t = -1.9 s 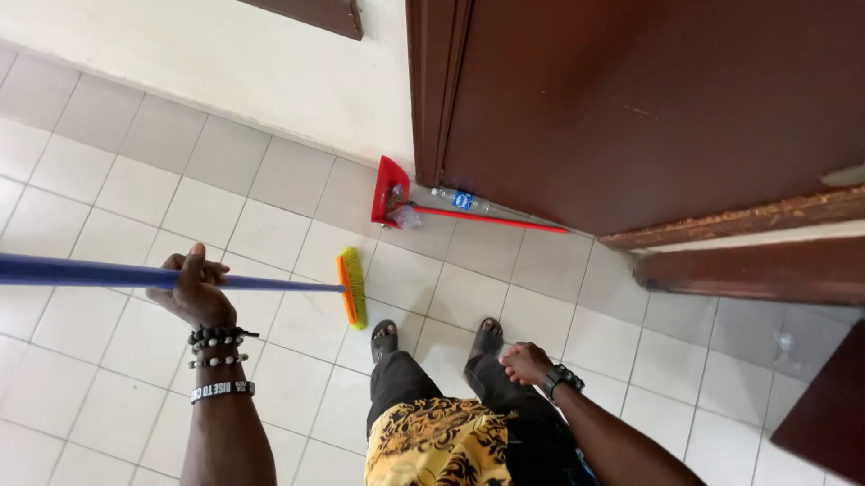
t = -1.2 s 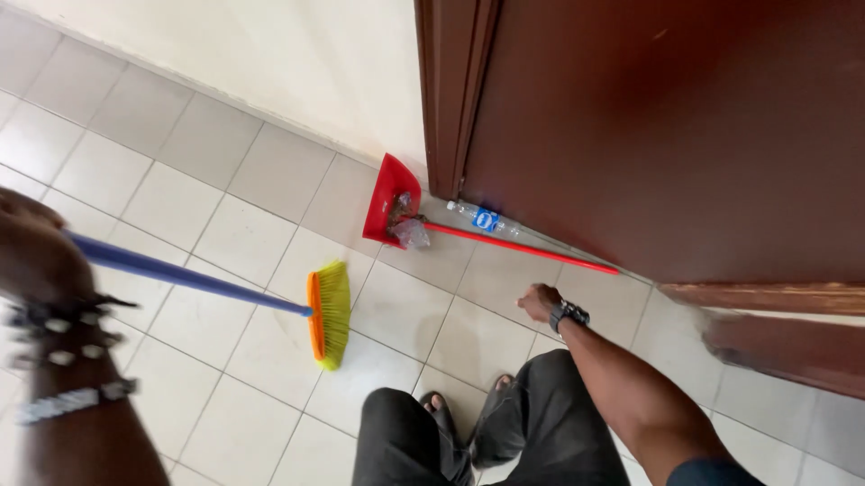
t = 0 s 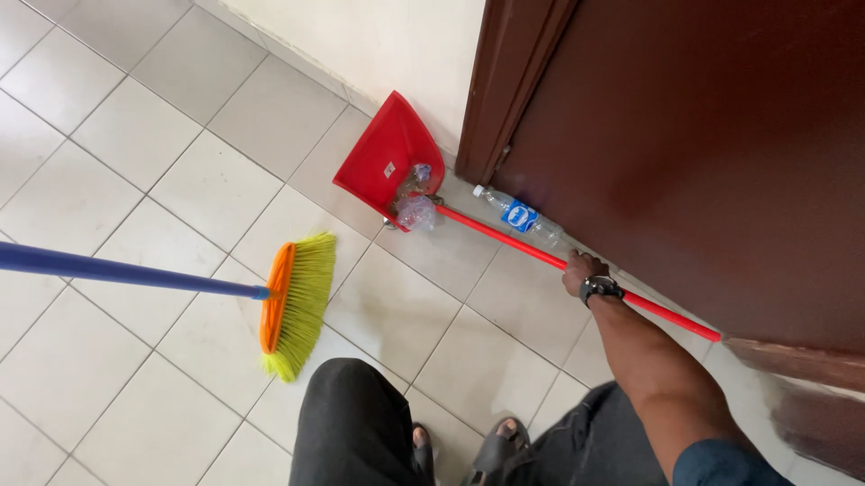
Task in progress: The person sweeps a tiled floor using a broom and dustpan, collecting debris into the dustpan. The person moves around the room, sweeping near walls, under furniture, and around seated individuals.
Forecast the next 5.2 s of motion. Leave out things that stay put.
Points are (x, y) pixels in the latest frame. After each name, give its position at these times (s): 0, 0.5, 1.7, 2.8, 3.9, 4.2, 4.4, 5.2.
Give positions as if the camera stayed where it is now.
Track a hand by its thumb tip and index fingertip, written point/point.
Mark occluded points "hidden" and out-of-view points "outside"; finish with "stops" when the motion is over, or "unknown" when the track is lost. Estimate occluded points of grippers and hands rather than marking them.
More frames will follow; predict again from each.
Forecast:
red long-handled dustpan: (416, 192) (386, 147) (343, 58) outside hidden hidden outside outside
right hand: (571, 270)/(575, 260) (599, 253)/(594, 255) (537, 337)/(549, 337) outside unknown

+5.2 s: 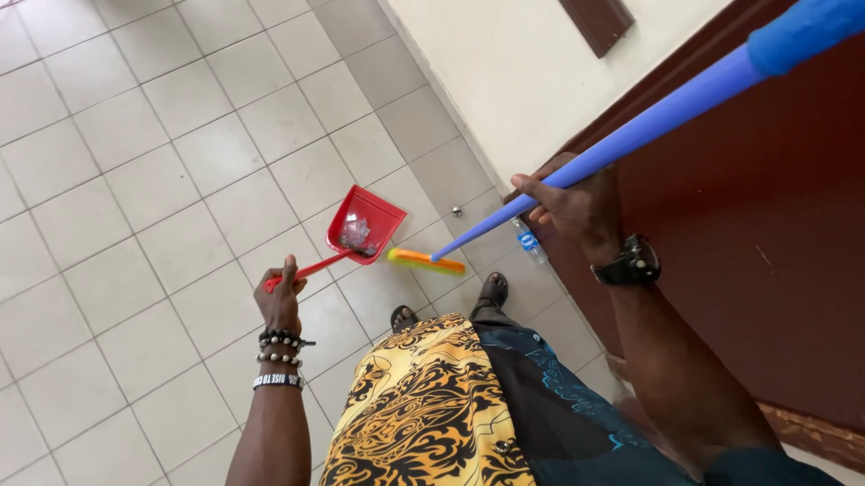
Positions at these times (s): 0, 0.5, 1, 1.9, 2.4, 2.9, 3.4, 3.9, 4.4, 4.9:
blue-handled broom with yellow bristles: (520, 205) (601, 169) (561, 211) (504, 246) (506, 292) (537, 336) (518, 317) (471, 360) (464, 328) (449, 331)
red long-handled dustpan: (362, 236) (383, 246) (389, 255) (392, 266) (402, 310) (409, 341) (402, 349) (346, 344) (326, 328) (323, 324)
left hand: (289, 255)/(293, 270) (307, 261)/(311, 276) (327, 273)/(326, 286) (342, 294)/(333, 309) (339, 335)/(334, 351) (338, 373)/(335, 385) (309, 403)/(314, 411) (272, 358)/(270, 372) (254, 349)/(252, 361) (259, 345)/(252, 359)
right hand: (513, 178)/(532, 180) (554, 172)/(570, 197) (522, 225)/(527, 206) (510, 241)/(507, 248) (519, 301)/(514, 311) (550, 351)/(540, 354) (526, 328)/(518, 331) (485, 383)/(478, 391) (470, 359)/(463, 365) (460, 381)/(463, 378)

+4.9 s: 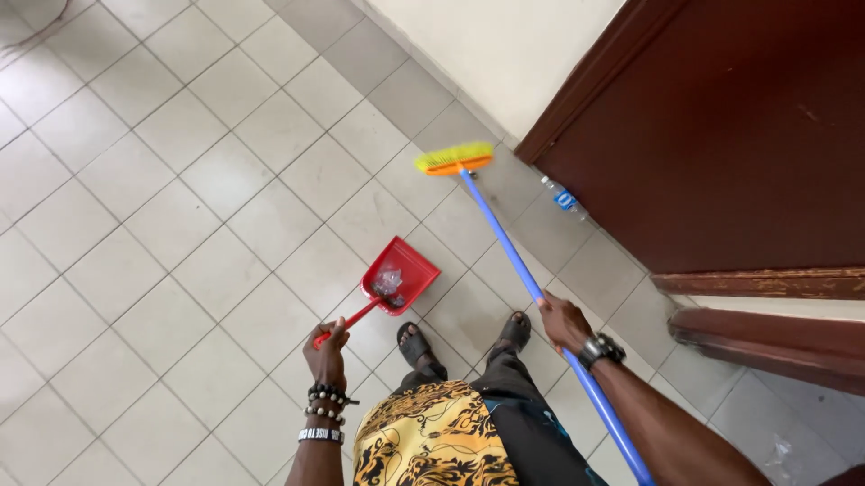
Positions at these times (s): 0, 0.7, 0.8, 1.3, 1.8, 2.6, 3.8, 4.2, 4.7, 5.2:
blue-handled broom with yellow bristles: (518, 261) (515, 256) (536, 259) (583, 265) (559, 288) (570, 252) (533, 256) (524, 298) (541, 254) (551, 259)
red long-handled dustpan: (395, 285) (399, 292) (401, 293) (427, 277) (449, 267) (419, 252) stops
left hand: (342, 318)/(337, 333) (340, 336)/(340, 350) (340, 333)/(338, 348) (355, 309)/(357, 321) (371, 299)/(371, 310) (357, 247)/(366, 263) (376, 241)/(376, 257) stops
right hand: (544, 302)/(543, 302) (557, 273)/(549, 271) (584, 279)/(577, 278) (640, 305)/(626, 294) (586, 326)/(577, 337) (601, 302)/(599, 302) (583, 322)/(580, 312) (573, 343)/(570, 338) (584, 315)/(580, 303) (602, 315)/(598, 310)

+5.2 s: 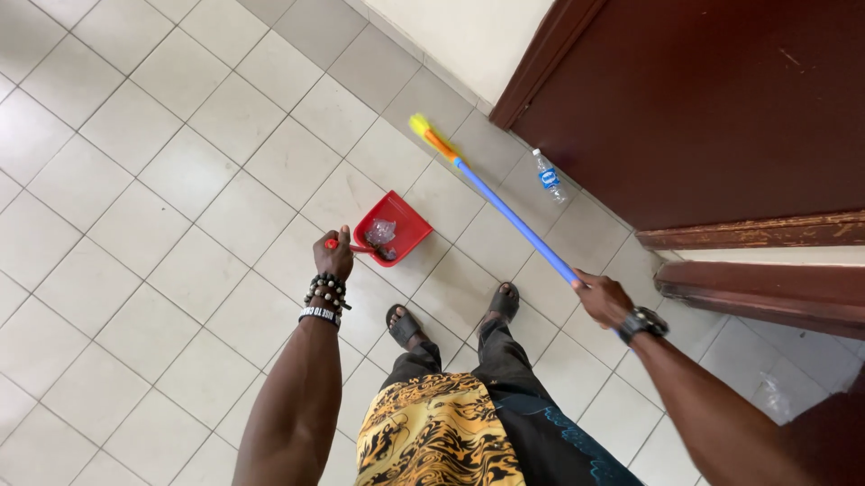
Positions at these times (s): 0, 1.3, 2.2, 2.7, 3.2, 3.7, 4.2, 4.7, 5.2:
blue-handled broom with yellow bristles: (524, 229) (467, 303) (469, 286) (459, 246) (458, 300) (445, 290) (384, 210) (287, 68) outside
red long-handled dustpan: (388, 234) (372, 250) (365, 258) (352, 261) (346, 263) (343, 264) (273, 263) (116, 242) outside
left hand: (346, 229)/(349, 246) (332, 243)/(335, 259) (304, 269)/(318, 278) (309, 260)/(322, 274) (299, 257)/(308, 277) (308, 262)/(319, 280) (202, 304)/(228, 311) (63, 286)/(96, 293) outside
right hand: (578, 283)/(574, 277) (537, 350)/(530, 341) (550, 349)/(543, 333) (495, 279)/(492, 276) (535, 359)/(533, 346) (510, 340)/(505, 327) (451, 269)/(460, 244) (325, 56)/(332, 53) outside

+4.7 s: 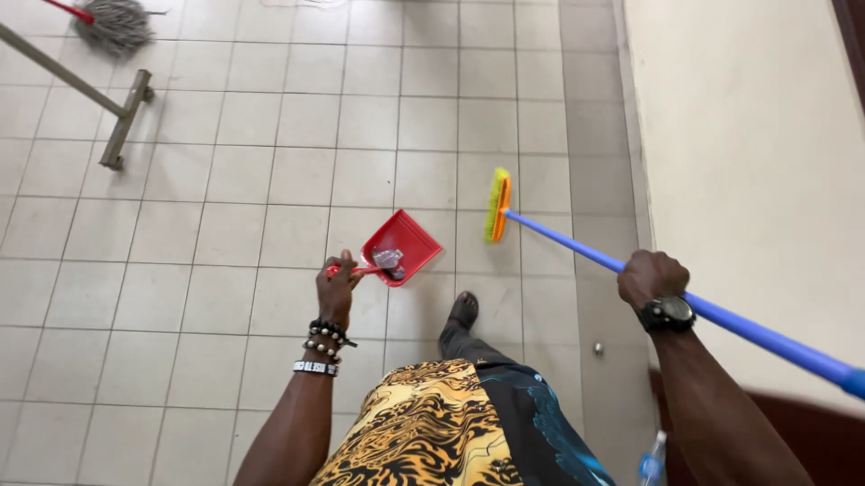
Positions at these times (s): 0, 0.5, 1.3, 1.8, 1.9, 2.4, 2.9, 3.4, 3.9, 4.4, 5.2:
blue-handled broom with yellow bristles: (595, 255) (490, 90) (386, 69) outside outside outside outside outside outside outside outside
red long-handled dustpan: (396, 254) (356, 156) (309, 116) (253, 18) outside outside outside outside outside outside outside
left hand: (348, 251)/(352, 267) (308, 157)/(320, 174) (258, 123)/(275, 136) (200, 39)/(224, 56) (191, 22)/(215, 38) outside outside outside outside outside outside
right hand: (633, 282)/(636, 281) (510, 63)/(517, 66) (397, 49)/(401, 51) outside outside outside outside outside outside outside outside

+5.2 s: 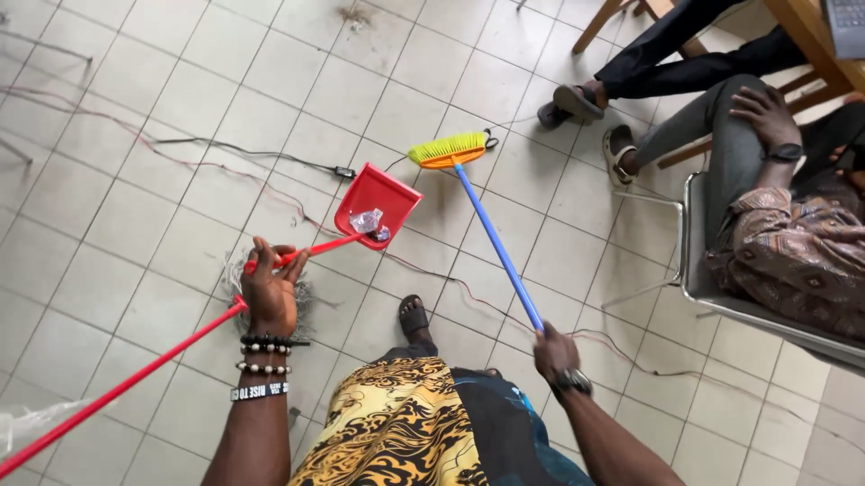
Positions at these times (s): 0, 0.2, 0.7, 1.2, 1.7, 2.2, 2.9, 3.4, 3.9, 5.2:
blue-handled broom with yellow bristles: (500, 251) (533, 299) (499, 285) (532, 290) (547, 323) (522, 263) (577, 236) (568, 188) (575, 155) (403, 52)
red long-handled dustpan: (373, 216) (374, 213) (379, 213) (386, 195) (380, 195) (368, 188) (376, 104) outside outside outside
left hand: (253, 236)/(274, 254) (270, 234)/(291, 248) (277, 216)/(293, 238) (283, 193)/(302, 211) (268, 190)/(285, 211) (262, 170)/(275, 197) (243, 92)/(264, 123) outside outside outside
right hand: (538, 332)/(538, 331) (595, 412)/(595, 398) (542, 353)/(542, 352) (581, 380)/(580, 377) (580, 410)/(577, 413) (545, 340)/(548, 344) (569, 256)/(569, 260) (557, 189)/(561, 200) (575, 159)/(565, 160) (365, 55)/(385, 81)

